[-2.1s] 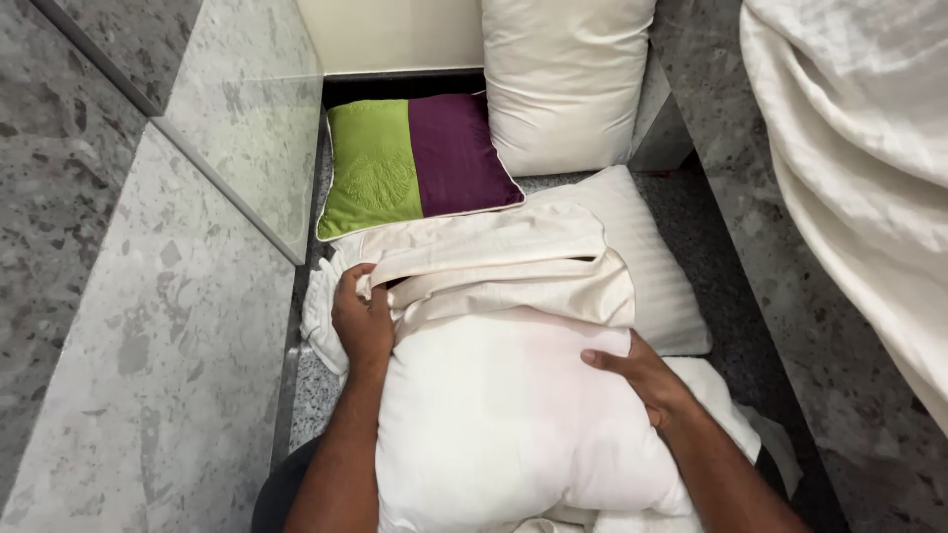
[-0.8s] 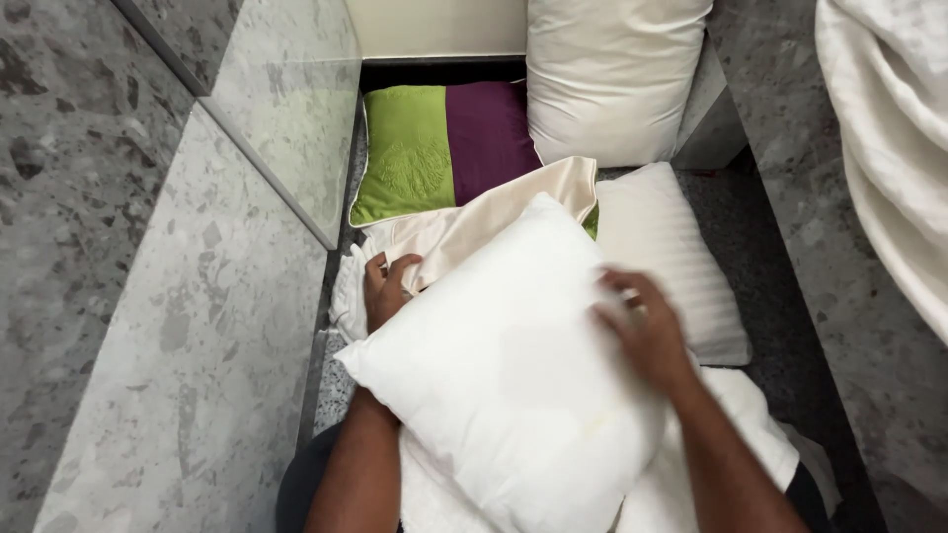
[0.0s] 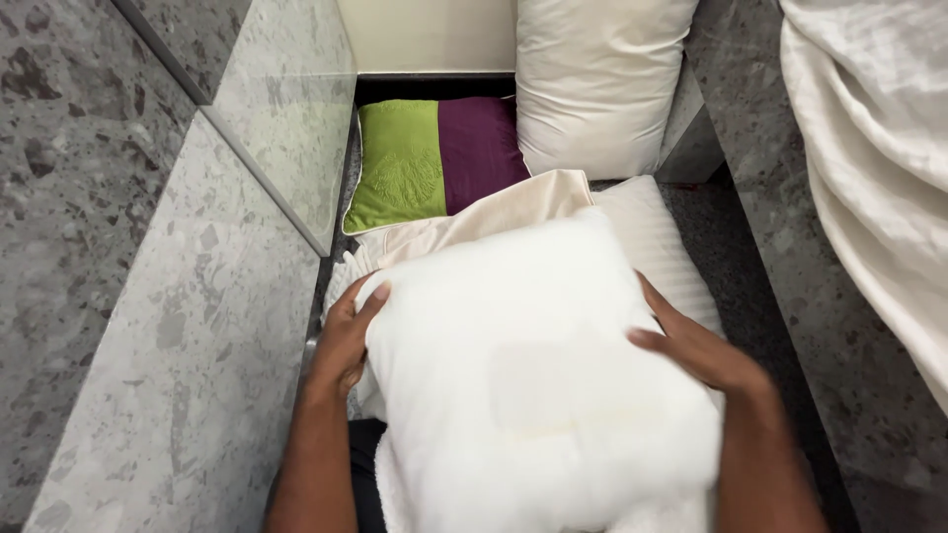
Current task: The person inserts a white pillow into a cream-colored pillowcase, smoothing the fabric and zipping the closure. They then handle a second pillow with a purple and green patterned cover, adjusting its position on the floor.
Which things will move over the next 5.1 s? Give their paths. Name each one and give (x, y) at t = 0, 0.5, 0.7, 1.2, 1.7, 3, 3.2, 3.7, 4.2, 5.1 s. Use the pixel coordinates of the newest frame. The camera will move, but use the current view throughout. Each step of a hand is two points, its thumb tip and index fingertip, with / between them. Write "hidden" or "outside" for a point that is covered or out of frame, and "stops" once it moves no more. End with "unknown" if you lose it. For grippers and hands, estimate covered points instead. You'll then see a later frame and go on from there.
white square pillow insert: (536, 378) (540, 416) (539, 412) (528, 403) (517, 396) (517, 396) (517, 396) (517, 396) (516, 398) (527, 404)
cream satin pillowcase: (474, 222) (474, 222) (474, 222) (485, 221) (492, 223) (509, 226) (511, 223) (531, 226) (506, 241) (479, 246)
left hand: (392, 293)/(394, 277) (421, 310)/(428, 312) (423, 291)/(421, 301) (405, 276)/(422, 295) (437, 296)/(436, 273) (418, 285)/(417, 264) (412, 281)/(406, 267) (413, 279)/(417, 275) (412, 296)/(412, 284) (396, 298)/(402, 292)
right hand: (628, 327)/(648, 269) (622, 305)/(632, 276) (617, 290)/(629, 260) (612, 292)/(631, 282) (564, 304)/(568, 255) (623, 254)/(609, 264) (602, 262)/(602, 244) (603, 260)/(600, 252) (583, 309)/(578, 268) (423, 357)/(405, 309)

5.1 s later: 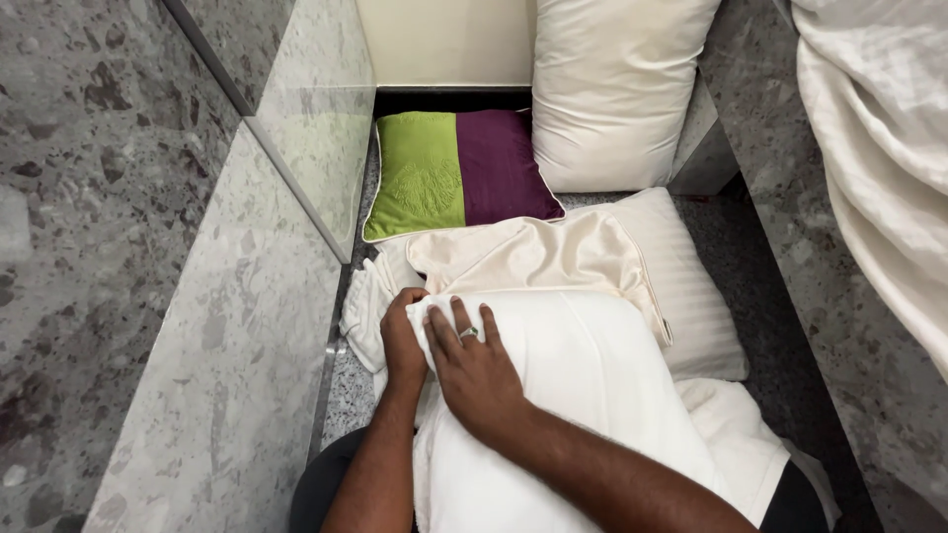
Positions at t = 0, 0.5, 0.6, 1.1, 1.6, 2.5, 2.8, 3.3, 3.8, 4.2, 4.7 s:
white square pillow insert: (555, 415) (560, 417) (565, 416) (558, 417) (568, 411) (582, 403) (572, 409) (553, 416) stops
cream satin pillowcase: (530, 259) (531, 259) (536, 258) (537, 261) (552, 256) (529, 256) (532, 256) (553, 262) (545, 266) (531, 270) (533, 275)
left hand: (422, 309)/(427, 303) (439, 312)/(434, 308) (454, 326)/(452, 318) (459, 325)/(460, 304) (494, 287)/(499, 266) (622, 268)/(618, 263) (630, 271)/(626, 269) (625, 305)/(628, 292) (448, 308)/(442, 297) (443, 318)/(415, 318) (437, 312)/(408, 305)
right hand: (451, 367)/(433, 319) (467, 352)/(460, 316) (472, 340)/(468, 305) (532, 372)/(535, 303) (611, 340)/(667, 301) (615, 348)/(602, 292) (605, 348)/(595, 293) (607, 329)/(602, 325) (606, 326)/(625, 292) (604, 314)/(623, 298) (598, 326)/(614, 284)

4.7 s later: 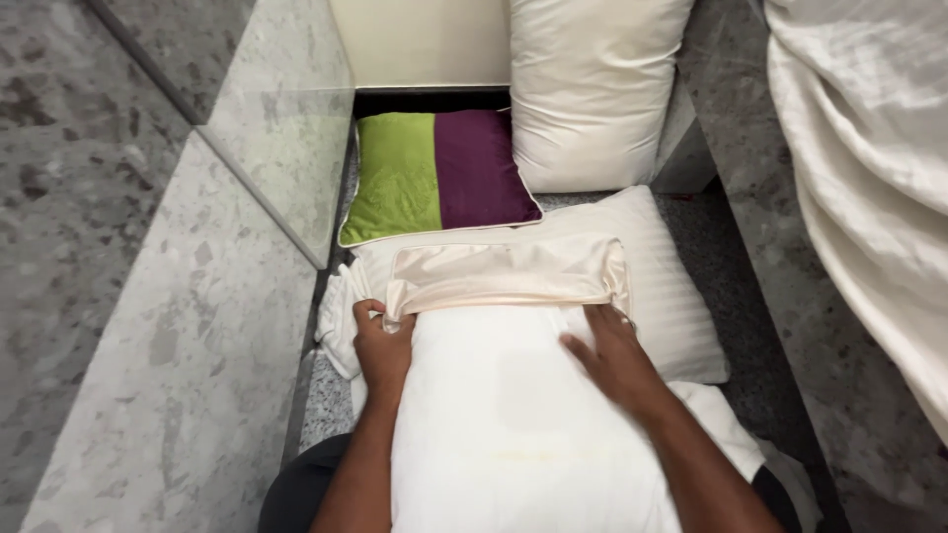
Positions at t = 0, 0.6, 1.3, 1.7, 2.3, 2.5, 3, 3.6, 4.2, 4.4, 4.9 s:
white square pillow insert: (518, 417) (524, 417) (523, 411) (515, 403) (523, 413) (522, 407) (561, 403) (575, 402) (572, 397) (563, 399) (552, 404)
cream satin pillowcase: (507, 277) (503, 273) (507, 266) (504, 255) (510, 266) (512, 262) (508, 270) (510, 266) (514, 260) stops
left hand: (410, 314)/(380, 308) (415, 313)/(393, 304) (419, 310)/(394, 305) (414, 338)/(420, 332) (466, 324)/(461, 292) (504, 308)/(527, 277) (586, 274)/(599, 263) (591, 272)/(599, 263) (585, 265)/(591, 257) stops
right hand: (567, 329)/(584, 286) (443, 371)/(450, 321) (430, 314)/(428, 297) (467, 275)/(466, 258) (482, 296)/(489, 269) (504, 330)/(508, 300) (623, 321)/(662, 302) (620, 352)/(629, 299) (619, 362)/(615, 300) (603, 364)/(611, 299) (587, 356)/(601, 280)

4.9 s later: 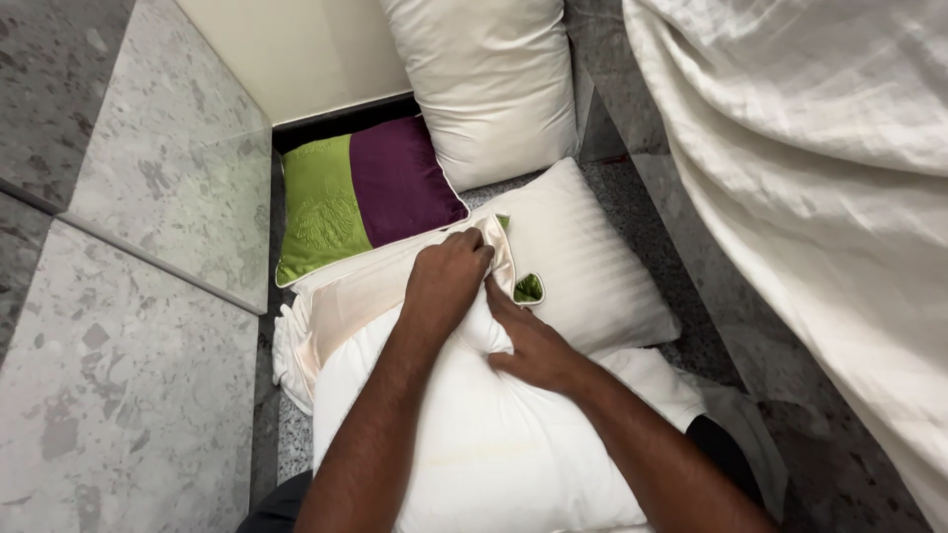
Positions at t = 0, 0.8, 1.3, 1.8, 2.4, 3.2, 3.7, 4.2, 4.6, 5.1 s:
white square pillow insert: (462, 417) (454, 426) (457, 418) (452, 420) (450, 419) (452, 410) (452, 414) (443, 427) stops
cream satin pillowcase: (397, 284) (395, 288) (405, 282) (399, 284) (398, 286) (398, 288) (400, 288) (399, 295) (422, 303) (410, 304)
left hand: (473, 267)/(478, 258) (465, 268)/(473, 253) (486, 285)/(491, 269) (488, 298)/(499, 285) (447, 300)/(444, 289) (470, 279)/(473, 269) (477, 287)/(480, 271) (494, 290)/(486, 296) (505, 341)/(510, 332) (413, 343)/(417, 324)
right hand: (490, 361)/(490, 282) (476, 378)/(459, 316) (476, 352)/(494, 313) (479, 328)/(498, 315) (477, 336)/(499, 290) (448, 365)/(492, 295) (457, 344)/(508, 290) (473, 381)/(471, 326) (477, 363)/(490, 340) (470, 350)/(495, 328)

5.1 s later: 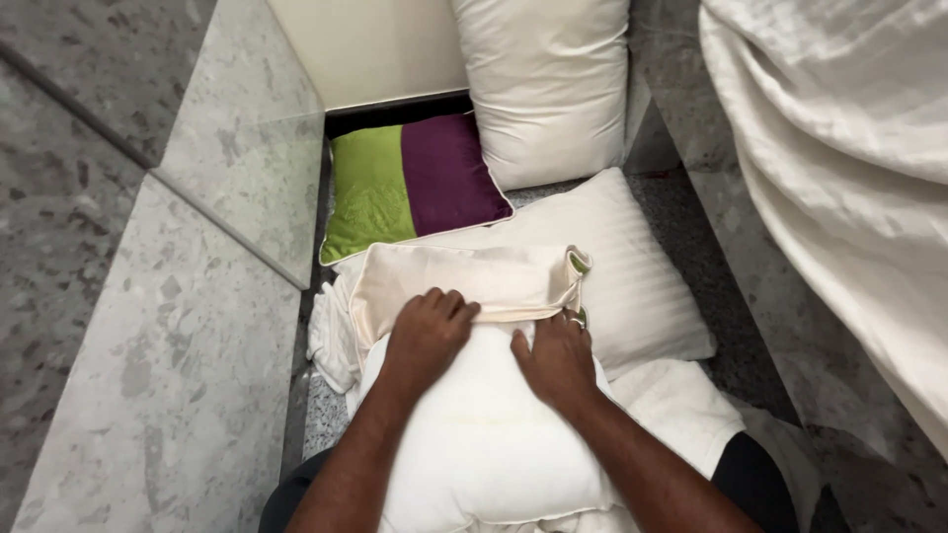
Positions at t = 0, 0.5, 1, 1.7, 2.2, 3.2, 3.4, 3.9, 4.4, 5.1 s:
white square pillow insert: (486, 415) (482, 419) (479, 408) (481, 398) (473, 389) (493, 402) (500, 404) (525, 403) (513, 394) (484, 398)
cream satin pillowcase: (467, 286) (464, 292) (453, 284) (444, 270) (454, 256) (463, 282) (461, 287) (471, 282) (470, 271) (450, 277)
left hand: (466, 325)/(472, 307) (386, 345)/(350, 333) (389, 344)/(352, 327) (391, 330)/(357, 324) (392, 326)/(391, 324) (383, 388)/(384, 352) (466, 361)/(482, 318) (542, 294)/(555, 281) (536, 280)/(541, 270) (511, 279)/(513, 275)
right hand: (517, 338)/(541, 321) (514, 334)/(542, 312) (450, 352)/(460, 309) (386, 313)/(390, 293) (384, 319)/(388, 300) (428, 332)/(432, 313) (461, 336)/(465, 317) (598, 314)/(598, 297) (550, 381)/(554, 303) (533, 367)/(548, 306)

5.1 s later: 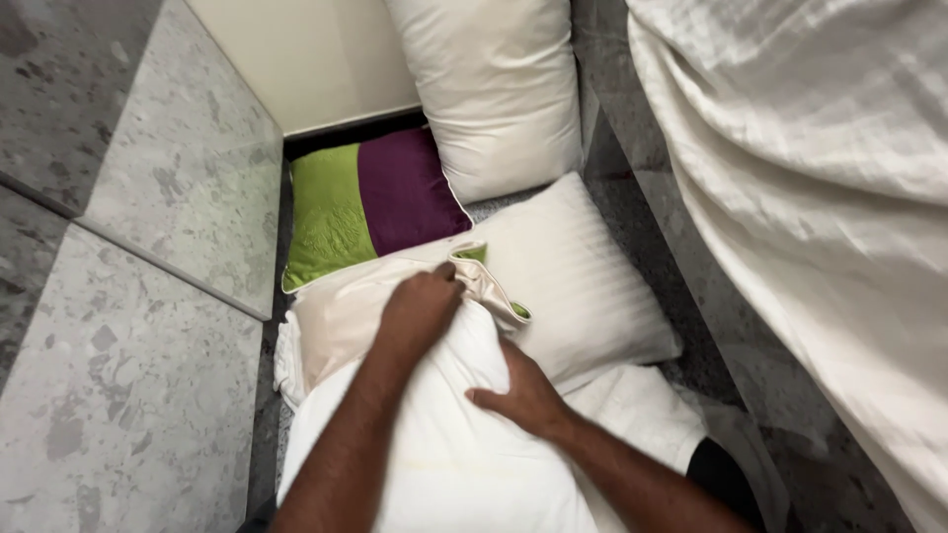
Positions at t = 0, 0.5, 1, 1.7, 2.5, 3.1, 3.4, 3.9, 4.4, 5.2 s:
white square pillow insert: (430, 422) (426, 428) (426, 435) (426, 433) (418, 419) (426, 404) (467, 412) (464, 425) (473, 414) (473, 397)
cream satin pillowcase: (385, 303) (384, 317) (404, 320) (403, 312) (405, 318) (409, 303) (426, 313) (424, 326) (428, 329) (422, 312)
left hand: (447, 300)/(450, 295) (472, 343)/(481, 329) (476, 364)/(483, 350) (471, 346)/(476, 328) (503, 367)/(508, 361) (332, 330)/(308, 326) (348, 369)/(317, 387) (355, 372)/(301, 381) (529, 431)/(531, 403) (496, 325)/(492, 320)
right hand: (469, 388)/(486, 324) (462, 418)/(478, 351) (475, 375)/(489, 375) (445, 407)/(467, 358) (434, 377)/(431, 349) (450, 365)/(449, 337) (446, 353)/(447, 325) (466, 390)/(469, 353) (552, 334)/(548, 326) (525, 330)/(533, 308)

